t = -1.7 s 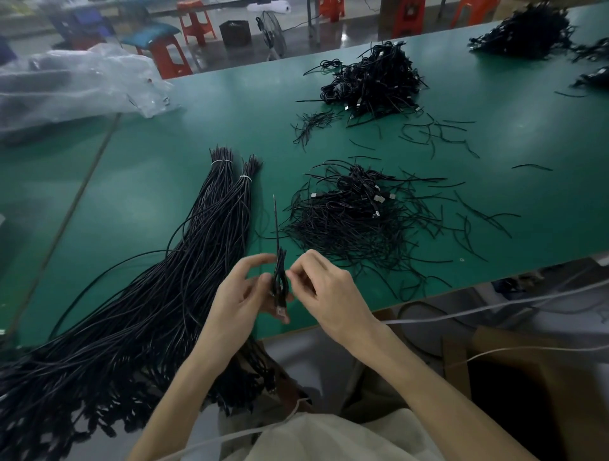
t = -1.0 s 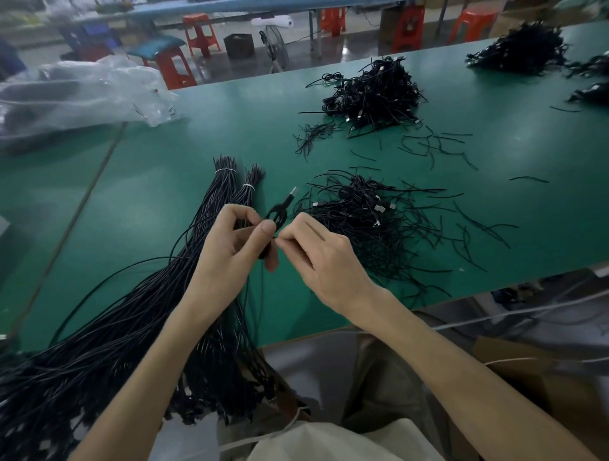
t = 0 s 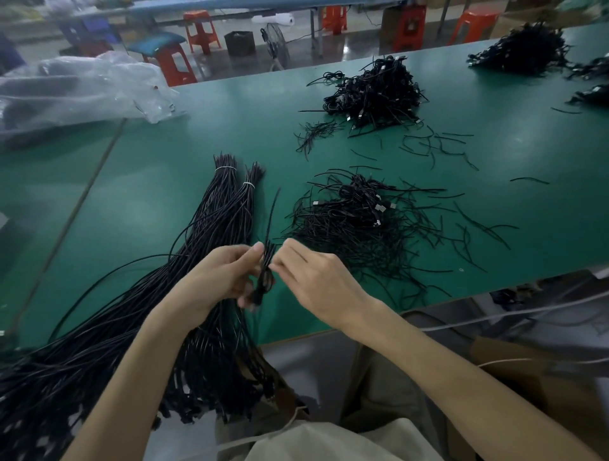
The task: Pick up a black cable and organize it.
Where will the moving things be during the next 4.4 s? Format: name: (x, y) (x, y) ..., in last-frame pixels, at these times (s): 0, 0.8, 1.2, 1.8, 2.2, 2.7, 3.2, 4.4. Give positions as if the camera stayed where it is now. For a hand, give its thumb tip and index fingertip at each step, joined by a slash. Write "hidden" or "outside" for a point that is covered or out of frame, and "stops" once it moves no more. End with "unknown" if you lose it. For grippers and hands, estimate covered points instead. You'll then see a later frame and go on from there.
black USB cable: (265, 271) (268, 265) (348, 182) hidden hidden hidden hidden hidden
black USB cable: hidden hidden hidden hidden (265, 298) (239, 301) (316, 279) (314, 223)
left hand: (268, 247)/(268, 271) (270, 242)/(261, 275) (247, 280)/(225, 276) (238, 264)/(233, 279) (269, 263)/(265, 289) (251, 250)/(232, 218) (224, 235)/(221, 200) (254, 243)/(264, 240)
right hand: (275, 258)/(283, 266) (277, 256)/(288, 264) (355, 183)/(349, 189) (314, 247)/(310, 243) (280, 275)/(253, 256) (246, 287)/(230, 290) (324, 209)/(304, 218) (393, 216)/(390, 203)

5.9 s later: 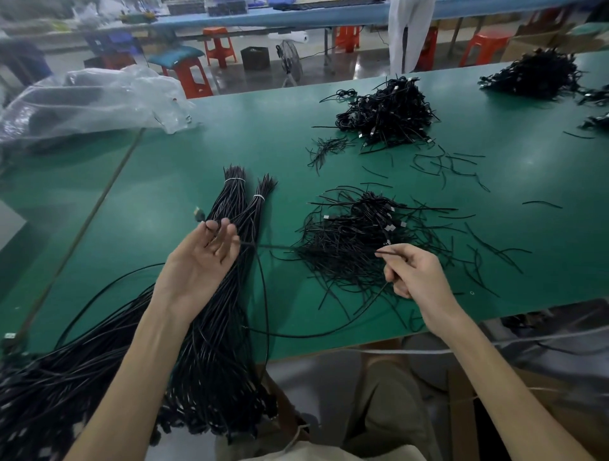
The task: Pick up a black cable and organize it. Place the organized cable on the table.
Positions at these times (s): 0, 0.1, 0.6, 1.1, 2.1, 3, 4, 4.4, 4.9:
black USB cable: (314, 251) (315, 262) (308, 266) (304, 367) (298, 273) (290, 287) (267, 284) (257, 295) (282, 296)
left hand: (209, 224)/(215, 225) (212, 227)/(214, 229) (197, 222)/(208, 222) (265, 241)/(286, 252) (290, 287)/(310, 273) (279, 295)/(301, 300) (277, 283)/(295, 294) (232, 246)/(252, 256) (288, 264)/(303, 291)
right hand: (385, 252)/(376, 252) (375, 257)/(371, 256) (381, 266)/(375, 269) (302, 310)/(310, 306) (305, 256)/(316, 302) (298, 259)/(321, 298) (287, 277)/(301, 315) (265, 314)/(286, 349) (274, 317)/(279, 291)

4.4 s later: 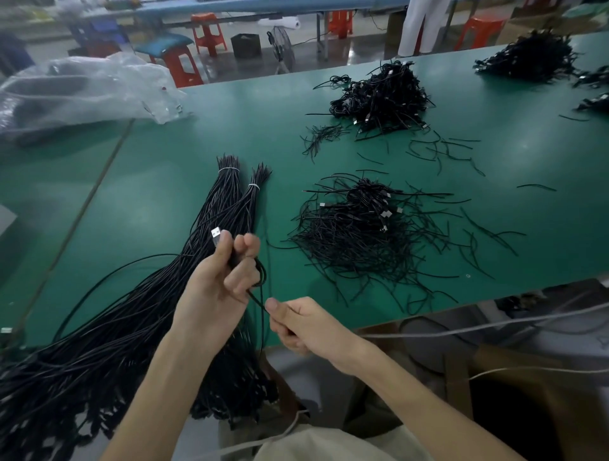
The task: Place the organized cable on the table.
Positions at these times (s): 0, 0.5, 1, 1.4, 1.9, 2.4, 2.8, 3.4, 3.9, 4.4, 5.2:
black USB cable: (255, 280) (280, 281) (274, 274) (282, 278) (284, 279) (289, 294) (286, 291) (283, 292) (268, 262) (265, 269) (266, 262)
left hand: (229, 233)/(249, 242) (286, 249)/(301, 275) (279, 276)/(296, 288) (282, 280)/(293, 296) (289, 287)/(295, 295) (293, 307)/(285, 305) (286, 298)/(281, 295) (290, 295)/(293, 294) (259, 267)/(257, 291) (259, 270)/(260, 296) (259, 266)/(267, 286)
right hand: (264, 299)/(286, 334) (272, 302)/(277, 276) (281, 299)/(280, 269) (277, 309)/(277, 275) (274, 297)/(280, 274) (289, 319)/(284, 299) (284, 312)/(281, 292) (305, 293)/(297, 295) (313, 259)/(320, 224) (345, 246)/(349, 242) (333, 225)/(327, 230)

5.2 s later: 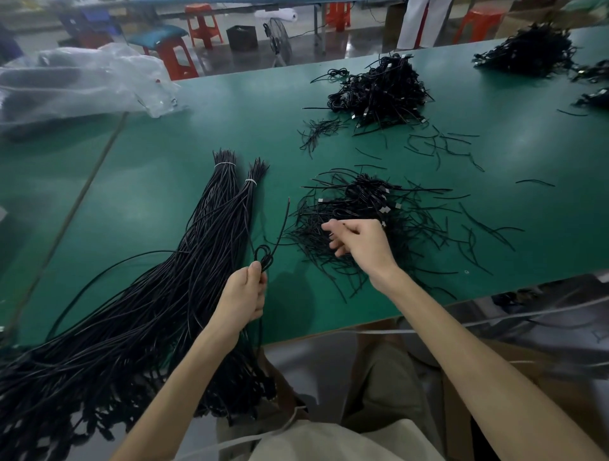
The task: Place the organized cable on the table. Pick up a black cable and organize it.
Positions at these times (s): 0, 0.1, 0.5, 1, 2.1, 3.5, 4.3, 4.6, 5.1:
black USB cable: (264, 259) (267, 258) (280, 258) (281, 266) (280, 260) (286, 268) (275, 266) (276, 275) (283, 267)
black twist tie: (325, 228) (306, 238) (281, 252) (277, 259) (276, 274) (276, 282) (281, 272) (283, 273) (285, 267)
left hand: (256, 262)/(264, 283) (261, 260)/(268, 282) (277, 260)/(282, 283) (274, 252)/(282, 281) (265, 254)/(269, 287) (274, 255)/(296, 284) (267, 258)/(271, 289) (269, 257)/(290, 286) (277, 278)/(277, 268)
right hand: (331, 221)/(325, 226) (314, 230)/(307, 237) (287, 248)/(287, 228) (289, 259)/(280, 233) (279, 273)/(280, 282) (273, 284)/(272, 269) (282, 270)/(289, 273) (288, 269)/(293, 274) (287, 264)/(297, 269)

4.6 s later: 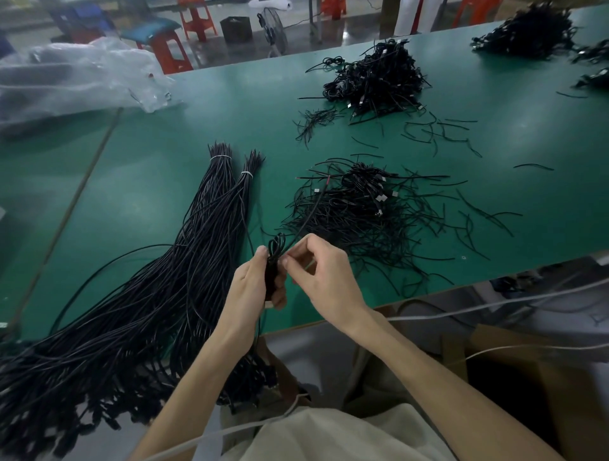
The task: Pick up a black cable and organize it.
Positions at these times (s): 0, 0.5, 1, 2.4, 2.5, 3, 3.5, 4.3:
black USB cable: (273, 264) (279, 256) (263, 252) (329, 183) (357, 162) hidden hidden hidden
black USB cable: hidden hidden hidden hidden hidden hidden (264, 308) (258, 227)
black twist tie: (280, 262) (281, 256) (268, 252) hidden hidden hidden hidden hidden
left hand: (265, 247)/(286, 275) (273, 267)/(272, 257) (247, 224)/(260, 243) (236, 258)/(221, 256) (233, 265)/(212, 257) (229, 252)/(218, 249) (231, 251)/(227, 210) (251, 226)/(267, 213)
right hand: (284, 258)/(290, 263) (283, 253)/(293, 258) (275, 252)/(286, 259) (338, 184)/(340, 188) (363, 167)/(362, 171) (299, 238)/(297, 239) (247, 259)/(243, 272) (330, 224)/(322, 219)

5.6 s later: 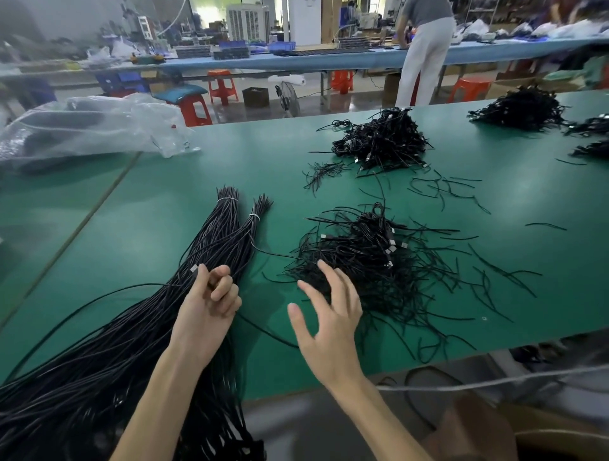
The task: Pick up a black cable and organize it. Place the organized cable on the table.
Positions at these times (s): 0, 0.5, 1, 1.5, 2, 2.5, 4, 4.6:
black USB cable: (257, 326) (263, 311) (283, 340) (282, 313) (260, 297) (269, 342) (258, 320) (275, 304)
left hand: (205, 261)/(227, 273) (245, 266)/(272, 265) (286, 348)/(289, 369) (294, 327)/(300, 315) (274, 281)/(275, 325) (267, 348)/(250, 367) (261, 324)/(248, 342) (271, 280)/(295, 299)
right hand: (292, 302)/(296, 282) (269, 335)/(270, 330) (277, 326)/(298, 353) (302, 307)/(305, 336) (269, 333)/(292, 352) (278, 341)/(281, 342) (283, 327)/(288, 345) (285, 315)/(283, 329)

